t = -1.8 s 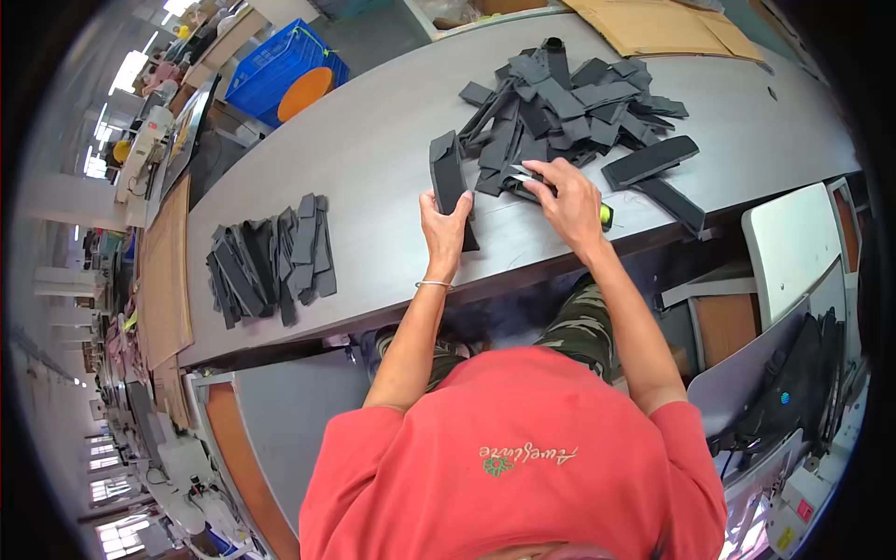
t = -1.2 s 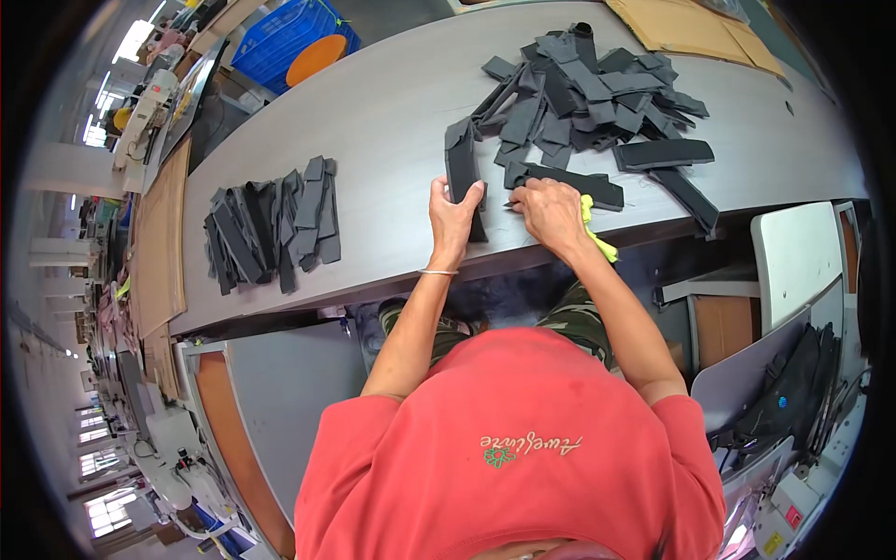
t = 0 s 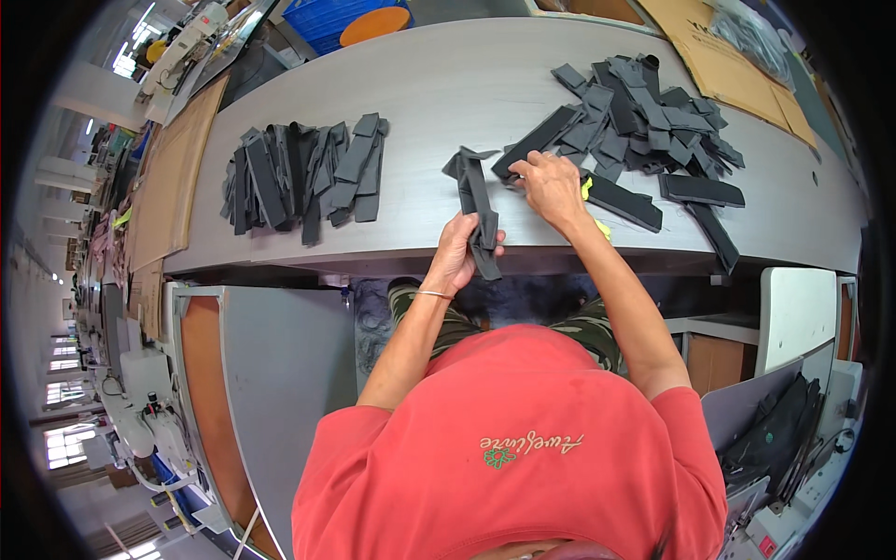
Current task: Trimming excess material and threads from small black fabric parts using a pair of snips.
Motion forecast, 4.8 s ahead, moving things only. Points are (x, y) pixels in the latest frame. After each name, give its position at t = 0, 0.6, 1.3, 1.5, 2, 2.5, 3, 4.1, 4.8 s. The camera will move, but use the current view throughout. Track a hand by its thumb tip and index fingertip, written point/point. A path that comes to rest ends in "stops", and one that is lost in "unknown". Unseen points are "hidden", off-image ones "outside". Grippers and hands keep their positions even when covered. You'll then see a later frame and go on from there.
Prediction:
black padded fabric strip with grey tabs: (476, 210) (493, 219) (498, 222) (487, 217) (491, 216) (503, 227) (478, 196) (483, 209) (483, 204)
thread snips with neon yellow cord: (532, 178) (519, 193) (533, 191) (536, 230) (536, 238) (563, 206) (562, 211) (541, 210) (521, 230)
black padded fabric strip: (535, 141) (513, 153) stops
left hand: (475, 210)/(487, 210) (483, 217)/(486, 212) (492, 233)/(491, 214) (479, 222)/(477, 207) (480, 224)/(479, 200) (493, 237)/(497, 208) (503, 217)/(510, 186) (504, 266)/(505, 195) (506, 243)/(508, 215)
right hand: (519, 179)/(514, 170) (514, 200)/(511, 185) (530, 195)/(527, 187) (532, 234)/(525, 219) (539, 244)/(530, 228) (543, 224)/(548, 186) (534, 202)/(533, 200) (536, 216)/(530, 198) (509, 250)/(504, 209)

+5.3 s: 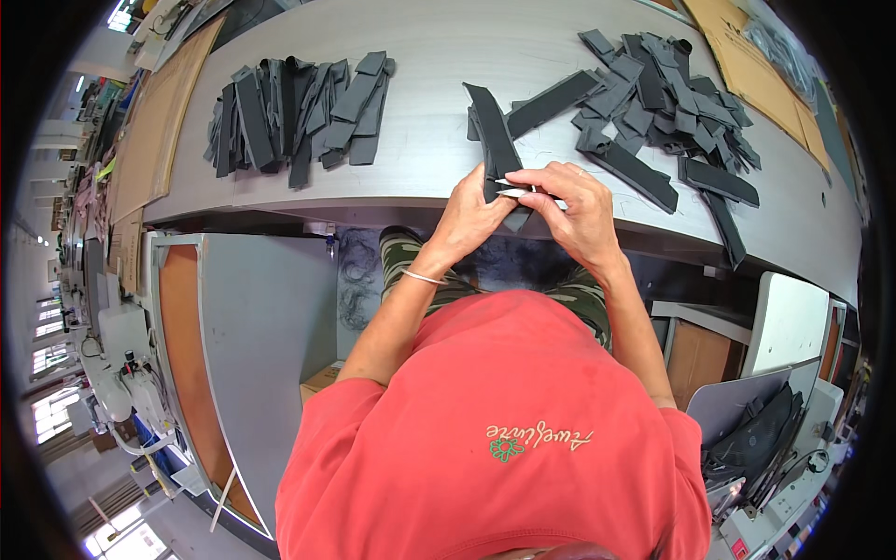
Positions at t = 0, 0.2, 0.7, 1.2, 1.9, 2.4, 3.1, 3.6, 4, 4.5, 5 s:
black padded fabric strip with grey tabs: (497, 151) (493, 151) (530, 173) (519, 170) (517, 185) (523, 180) (490, 185) (511, 167) (512, 162) (524, 170) (506, 158)
thread snips with neon yellow cord: (526, 192) (540, 182) (590, 148) (566, 172) (550, 186) (550, 180) (529, 196) (537, 166) (543, 190) (531, 190) (553, 175)
left hand: (522, 191)/(515, 175) (515, 189)/(503, 172) (509, 195)/(497, 159) (505, 189)/(518, 172) (519, 189)/(514, 181) (519, 195)/(510, 189) (508, 213)/(502, 198) (489, 198)/(489, 195) (490, 201)/(493, 198) (496, 217)/(499, 213) (470, 181)/(457, 174)
right hand: (527, 194)/(516, 174) (530, 195)/(521, 165) (558, 154)/(559, 169) (542, 189)/(540, 161) (550, 194)/(546, 175) (549, 189)/(547, 174) (530, 202)/(524, 182) (513, 168)/(517, 168) (537, 192)/(535, 179) (521, 190)/(526, 185) (540, 176)/(542, 162)

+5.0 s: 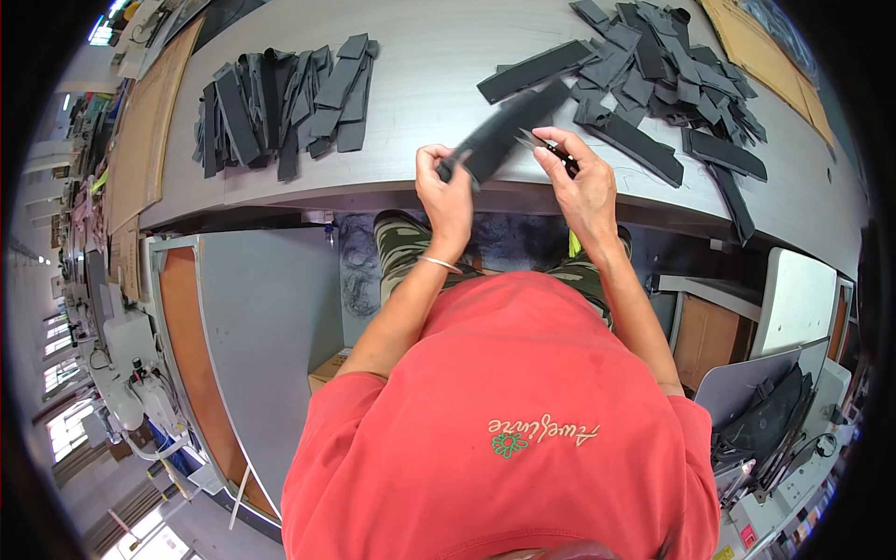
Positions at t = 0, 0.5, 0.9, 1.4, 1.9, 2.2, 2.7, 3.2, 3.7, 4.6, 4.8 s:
black padded fabric strip with grey tabs: (501, 134) (514, 140) (487, 126) (480, 132) (466, 128) (468, 131) (480, 138) (540, 165) (501, 208) (511, 215) (511, 216)
thread snips with neon yellow cord: (552, 150) (533, 191) (550, 196) (561, 169) (547, 188) (565, 179) (572, 173) (599, 147) (569, 147) (575, 166) (576, 167)
left hand: (464, 160)/(450, 154) (477, 158)/(504, 158) (511, 163)/(506, 141) (520, 170)/(511, 149) (505, 156)/(497, 143) (500, 152)/(495, 141) (501, 152)/(504, 146) (527, 133)/(540, 120) (517, 156)/(537, 146) (535, 166)/(538, 137) (543, 170)/(535, 141)
right hand: (537, 151)/(539, 137) (533, 200)/(519, 175) (538, 208)/(531, 195) (532, 172)/(539, 154) (542, 195)/(544, 179) (554, 187)/(559, 170) (557, 180)/(564, 161) (569, 152)/(563, 140) (575, 150)/(568, 132) (564, 165)/(564, 158) (557, 172)/(556, 166)

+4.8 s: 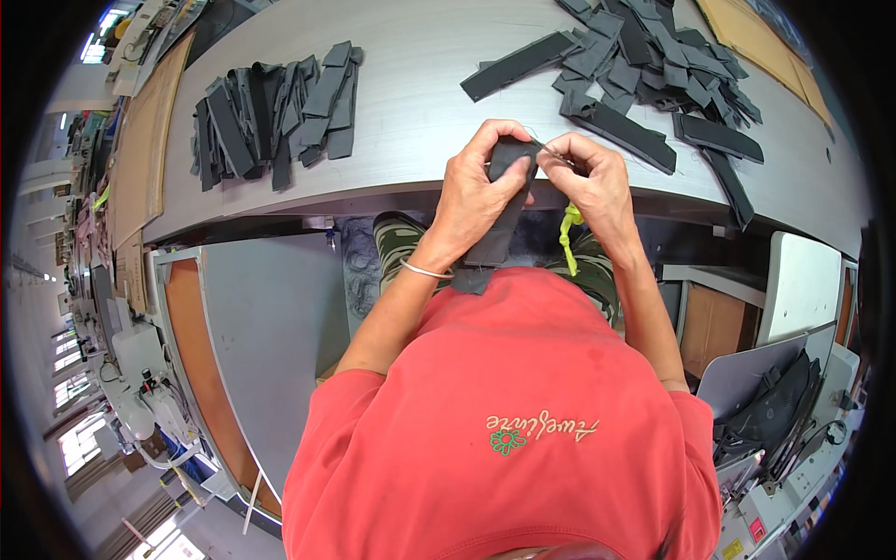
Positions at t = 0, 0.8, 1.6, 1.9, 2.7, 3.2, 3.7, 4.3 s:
black padded fabric strip with grey tabs: (498, 213) (490, 214) (509, 199) (516, 152) (475, 126) (461, 137) (467, 137) (476, 151)
thread snips with neon yellow cord: (561, 160) (548, 150) (570, 133) (608, 118) (524, 225) (522, 214) (571, 178) (547, 169)
left hand: (528, 164)/(518, 136) (540, 176)/(505, 138) (502, 159)/(530, 161) (501, 164)/(522, 152) (494, 135)/(485, 137) (471, 135)/(465, 127) (451, 132)/(460, 105) (476, 133)/(478, 128)
right hand: (542, 166)/(541, 160) (547, 157)/(546, 145) (547, 132)/(542, 129) (571, 112)/(560, 109) (536, 224)/(517, 212) (538, 209)/(526, 201) (551, 193)/(549, 162) (542, 174)/(535, 161)

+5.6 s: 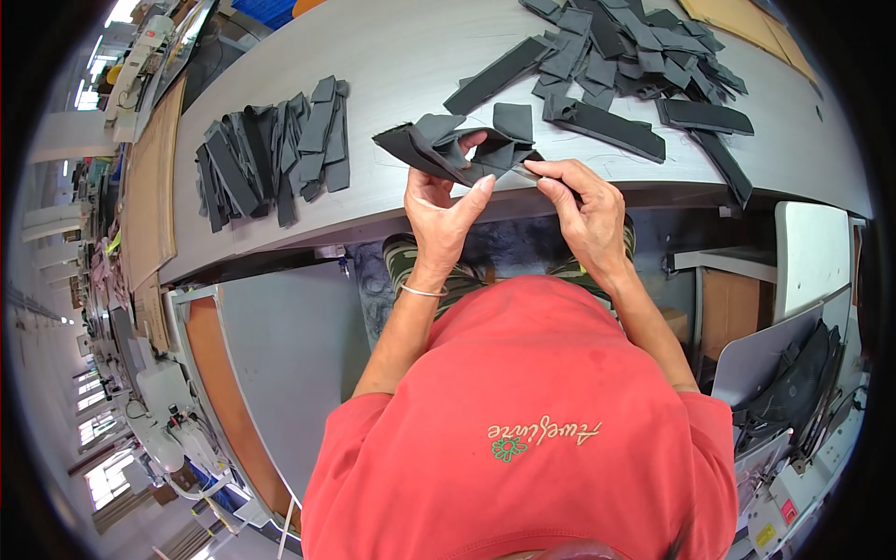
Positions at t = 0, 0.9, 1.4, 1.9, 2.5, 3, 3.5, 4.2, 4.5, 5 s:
black padded fabric strip with grey tabs: (455, 148) (459, 158) (462, 161) (456, 157) (475, 181) (483, 203) (504, 242) (497, 226) stops
thread snips with neon yellow cord: (543, 176) (523, 171) (513, 172) (541, 168) (554, 165) (577, 132) (541, 165) (557, 164) (544, 171) (542, 179)
left hand: (493, 180)/(456, 142) (499, 193)/(466, 148) (503, 200)/(470, 151) (499, 194)/(466, 140) (474, 169)/(455, 156) (483, 178)/(460, 142) (468, 184)/(500, 188) (451, 155)/(513, 165) (491, 175)/(510, 171) (493, 179)/(510, 174)
right hand: (543, 179)/(532, 165) (530, 178)/(521, 165) (513, 176)/(503, 163) (538, 169)/(527, 156) (534, 179)/(528, 152) (562, 137)/(563, 112) (517, 178)/(509, 145) (550, 170)/(542, 143) (550, 178)/(534, 158) (546, 184)/(532, 167)

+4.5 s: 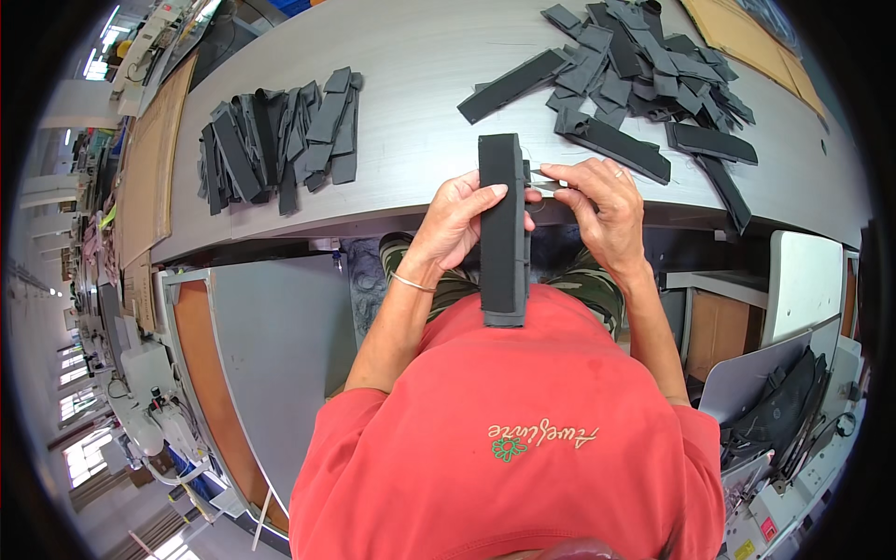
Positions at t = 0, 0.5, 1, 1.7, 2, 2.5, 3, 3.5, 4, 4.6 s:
black padded fabric strip with grey tabs: (503, 230) (504, 231) (501, 233) (507, 235) (509, 237) (507, 239) (508, 242) (498, 247) (496, 247) (518, 242)
thread snips with neon yellow cord: (554, 183) (551, 191) (549, 197) (548, 185) (522, 196) (529, 192) (542, 172) (540, 165) (545, 165) (534, 226)
left hand: (502, 182)/(520, 180) (503, 186)/(520, 183) (501, 191)/(516, 188) (515, 202)/(519, 178) (520, 206)/(514, 174) (519, 207)/(514, 167) (522, 214)/(519, 166) (510, 227)/(512, 162) (509, 226)/(518, 164) (481, 176)/(513, 158)
right hand: (559, 190)/(546, 169) (554, 196)/(543, 178) (552, 205)/(543, 189) (552, 191)/(545, 179) (532, 197)/(522, 182) (538, 194)/(528, 182) (542, 176)/(537, 159) (544, 167)/(534, 154) (548, 167)/(541, 157) (537, 214)/(525, 202)

